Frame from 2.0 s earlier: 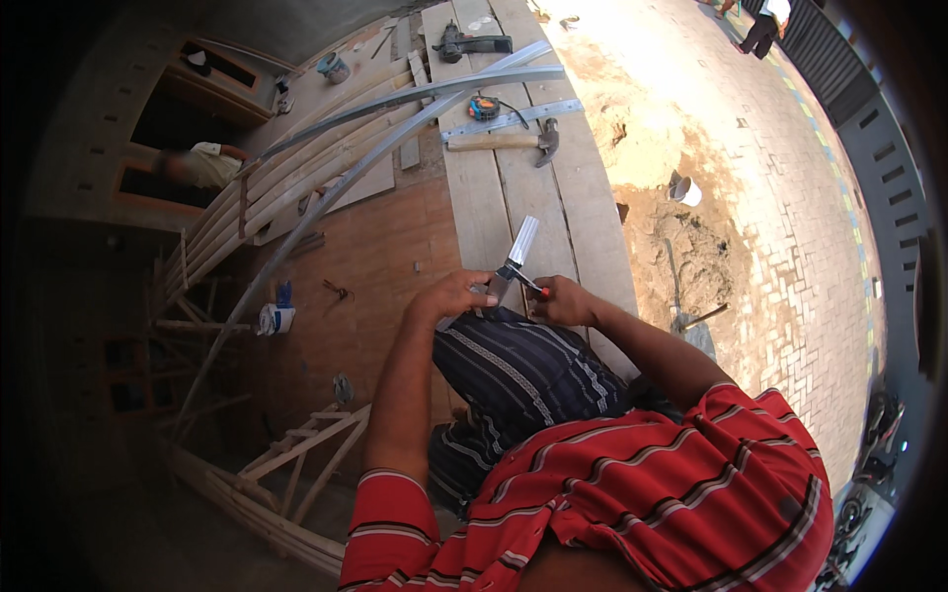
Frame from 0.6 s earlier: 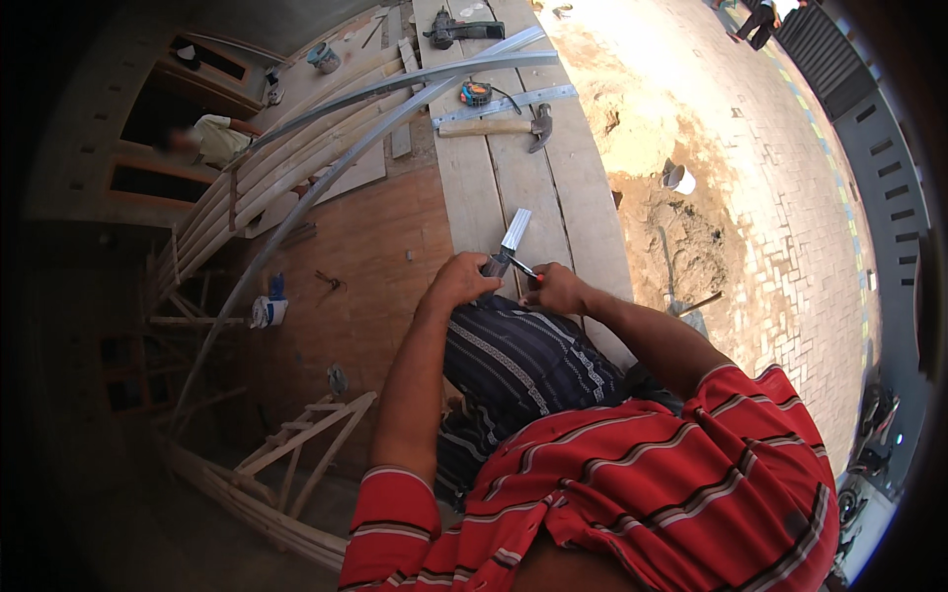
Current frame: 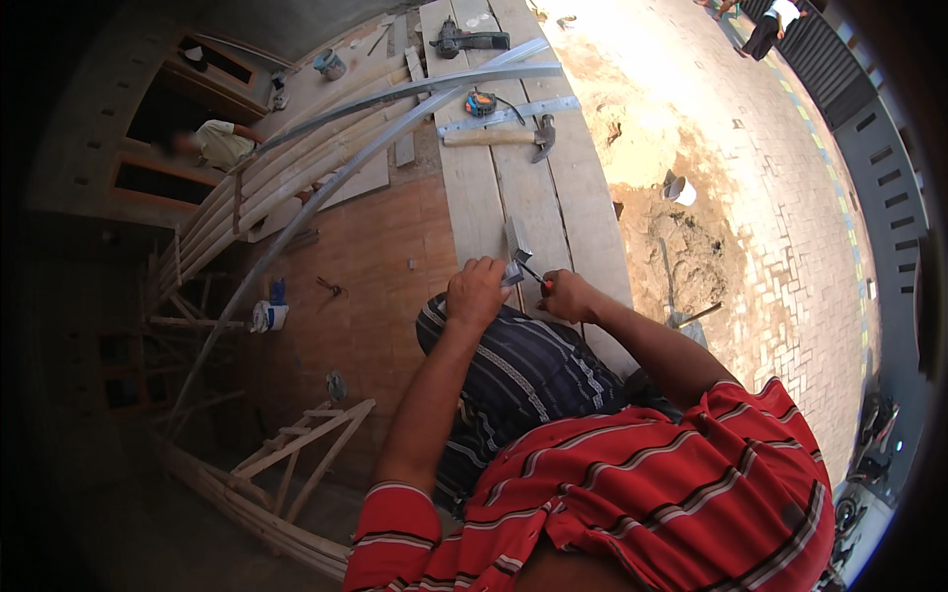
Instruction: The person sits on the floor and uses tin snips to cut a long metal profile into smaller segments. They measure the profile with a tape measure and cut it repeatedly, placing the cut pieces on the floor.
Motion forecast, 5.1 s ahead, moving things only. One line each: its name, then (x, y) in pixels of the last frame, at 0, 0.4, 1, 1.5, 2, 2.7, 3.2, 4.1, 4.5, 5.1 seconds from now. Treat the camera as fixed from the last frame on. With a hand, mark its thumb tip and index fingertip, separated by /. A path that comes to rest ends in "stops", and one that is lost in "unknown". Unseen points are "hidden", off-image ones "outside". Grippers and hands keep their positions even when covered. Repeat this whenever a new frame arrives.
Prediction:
red-handled tin snips: (541, 283) (546, 289) (537, 279) (522, 267) (519, 272) (547, 259) (557, 250) (587, 232) (610, 99) (592, 64)
short metal profile segment: (518, 240) (523, 231) (537, 246) (528, 239) (526, 243) (541, 209) stops
short metal profile segment: (508, 275) (499, 261) (508, 274) (498, 260) (495, 263) (486, 270) (533, 259) (535, 268) stops
short metal profile segment: hidden hidden hidden hidden hidden (464, 312) (499, 292) (516, 277) stops
left hand: (510, 288)/(498, 272) (505, 277)/(494, 268) (513, 286)/(505, 274) (502, 274)/(494, 264) (500, 275)/(488, 264) (490, 255)/(490, 258) (483, 229)/(492, 247) (487, 254)/(497, 259) (486, 255)/(501, 261) (494, 257)/(505, 261)
right hand: (539, 308)/(549, 299) (547, 310)/(548, 296) (534, 295)/(540, 291) (521, 283)/(525, 282) (520, 289)/(523, 288) (519, 282)/(527, 263) (539, 270)/(550, 254) (567, 241)/(582, 223) (589, 84)/(593, 103) (566, 63)/(566, 72)

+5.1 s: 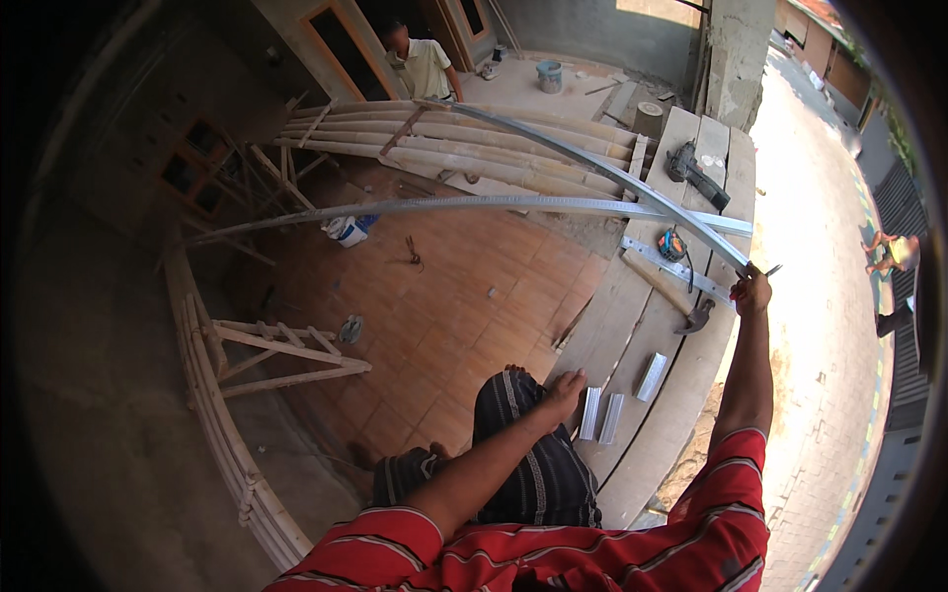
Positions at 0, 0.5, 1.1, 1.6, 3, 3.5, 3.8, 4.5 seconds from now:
red-handled tin snips: (767, 277) (727, 315) (634, 405) (690, 475) (606, 388) (596, 398) stops
long metal profile: (607, 169) (582, 197) (522, 251) (470, 362) (464, 460) (469, 454) (477, 450) (484, 432)
short metal profile segment: (610, 417) (610, 417) (610, 417) (610, 417) (589, 397) (558, 412) stops
left hand: (580, 371)/(583, 378) (572, 348)/(555, 349) (529, 257)/(512, 226) (488, 385)/(504, 372) (451, 510)/(450, 495) (473, 504)/(467, 468) (501, 481)/(487, 446) (507, 453)/(494, 441)
right hand: (751, 260)/(744, 265) (712, 309)/(705, 300) (611, 437)/(602, 386) (685, 516)/(658, 478) (593, 398)/(601, 399) (561, 402)/(565, 400) stops

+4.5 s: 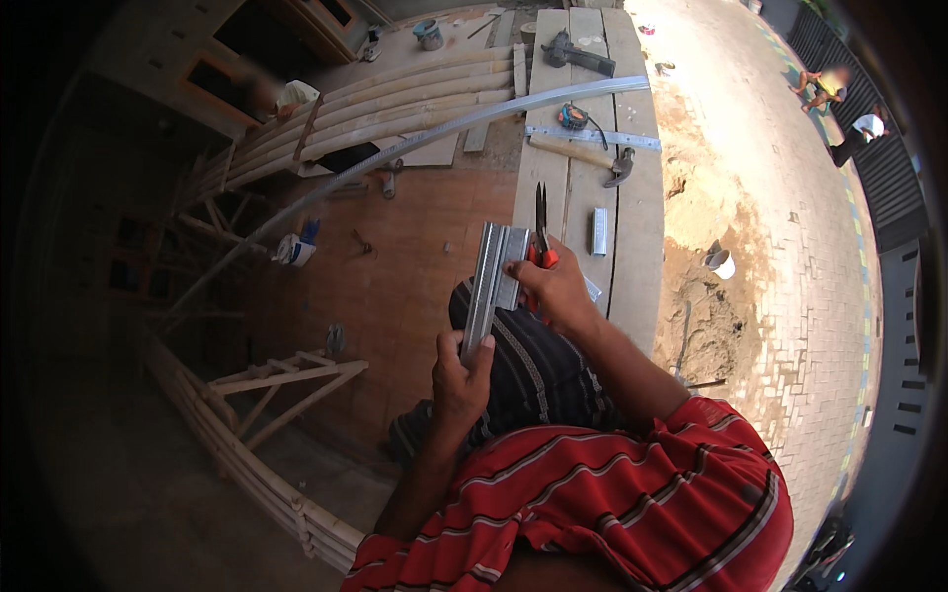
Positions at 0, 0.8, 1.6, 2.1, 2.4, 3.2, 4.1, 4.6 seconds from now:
red-handled tin snips: (544, 246) (543, 245) (583, 242) (540, 316) (519, 310) (526, 307) (526, 311) (526, 315)
long metal profile: (471, 348) (472, 333) (468, 333) (458, 328) (459, 329) (474, 331) (468, 339) (463, 344)
short metal profile segment: (511, 268) (513, 268) (588, 257) stops
left hand: (487, 341)/(473, 338) (488, 309)/(477, 318) (478, 307)/(473, 315) (473, 307)/(459, 315) (473, 305)/(458, 315) (487, 324)/(468, 310) (487, 324)/(466, 329) (489, 328)/(469, 339)
right hand: (510, 265)/(512, 257) (509, 263)/(511, 254) (587, 258)/(593, 247) (532, 327)/(548, 322) (520, 333)/(539, 325) (530, 325)/(554, 322) (535, 328)/(539, 320) (530, 331)/(546, 324)

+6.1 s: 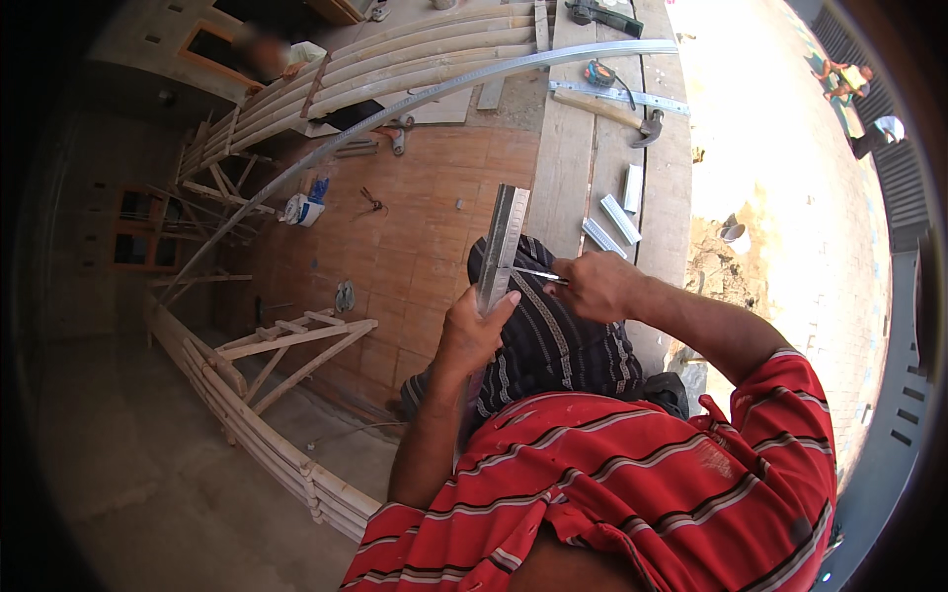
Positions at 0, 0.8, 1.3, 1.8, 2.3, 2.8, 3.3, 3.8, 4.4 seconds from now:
long metal profile: (486, 311) (458, 318) (475, 316) (480, 316) (483, 317) (501, 316) (489, 320) (486, 325) (486, 330)
left hand: (515, 294)/(502, 303) (483, 289)/(474, 296) (503, 296)/(492, 307) (506, 297)/(494, 306) (508, 299)/(499, 306) (523, 301)/(516, 312) (514, 299)/(509, 309) (515, 301)/(508, 313) (510, 301)/(511, 317)

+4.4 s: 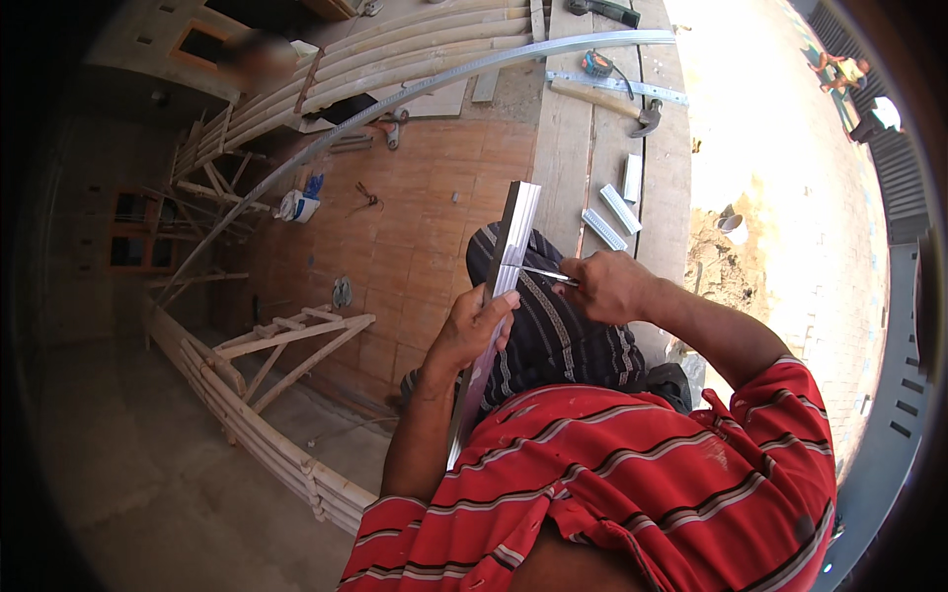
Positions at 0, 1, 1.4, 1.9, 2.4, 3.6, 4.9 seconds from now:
red-handled tin snips: (560, 277) (560, 279) (559, 278) (575, 284) (573, 198) (544, 304) (575, 302)
long metal profile: (487, 323) (490, 316) (490, 317) (506, 324) (498, 351) (497, 347) (529, 357)
short metal profile segment: hidden hidden hidden (542, 227) (542, 227) (527, 248) (547, 252)
left hand: (511, 293)/(512, 309) (501, 287)/(513, 298) (521, 312)/(510, 301) (539, 310)/(520, 303) (525, 297)/(528, 298) (513, 330)/(514, 317) (531, 238)/(557, 245)
right hand: (560, 290)/(580, 282) (562, 293)/(578, 286) (558, 290)/(577, 285) (575, 303)/(575, 289) (543, 202)/(549, 212) (545, 330)/(553, 314) (566, 339)/(563, 316)

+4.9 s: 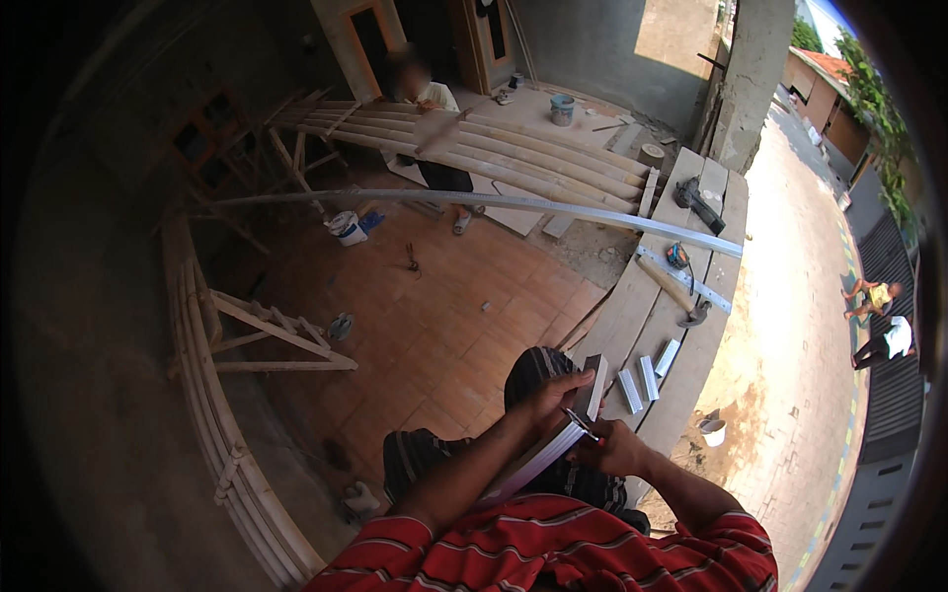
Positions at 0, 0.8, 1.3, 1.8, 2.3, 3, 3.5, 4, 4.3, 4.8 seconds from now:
red-handled tin snips: (591, 434) (589, 411) (571, 405) (567, 385) (574, 367) (655, 317) (645, 358) (654, 384) (656, 389) (678, 406)
long metal profile: (533, 463) (517, 461) (474, 483) (448, 486) (426, 495) (456, 429) (425, 330) (417, 285) (421, 272) (431, 270)
short metal profile segment: (590, 386) (527, 375) (386, 492) hidden hidden hidden hidden hidden hidden hidden
left hand: (584, 370)/(598, 385) (521, 363)/(530, 360) (404, 510)/(404, 494) (385, 567)/(368, 543) (372, 552)/(359, 537) (398, 473)/(397, 442) (370, 407)/(368, 370) (394, 350)/(387, 314) (396, 334)/(390, 302) (399, 329)/(395, 305)
right hand: (573, 459)/(575, 442) (559, 423)/(555, 410) (542, 412)/(544, 403) (534, 392)/(535, 382) (551, 371)/(550, 365) (637, 310)/(627, 309) (631, 353)/(627, 351) (636, 383)/(634, 381) (640, 392)/(638, 390) (660, 409)/(661, 405)

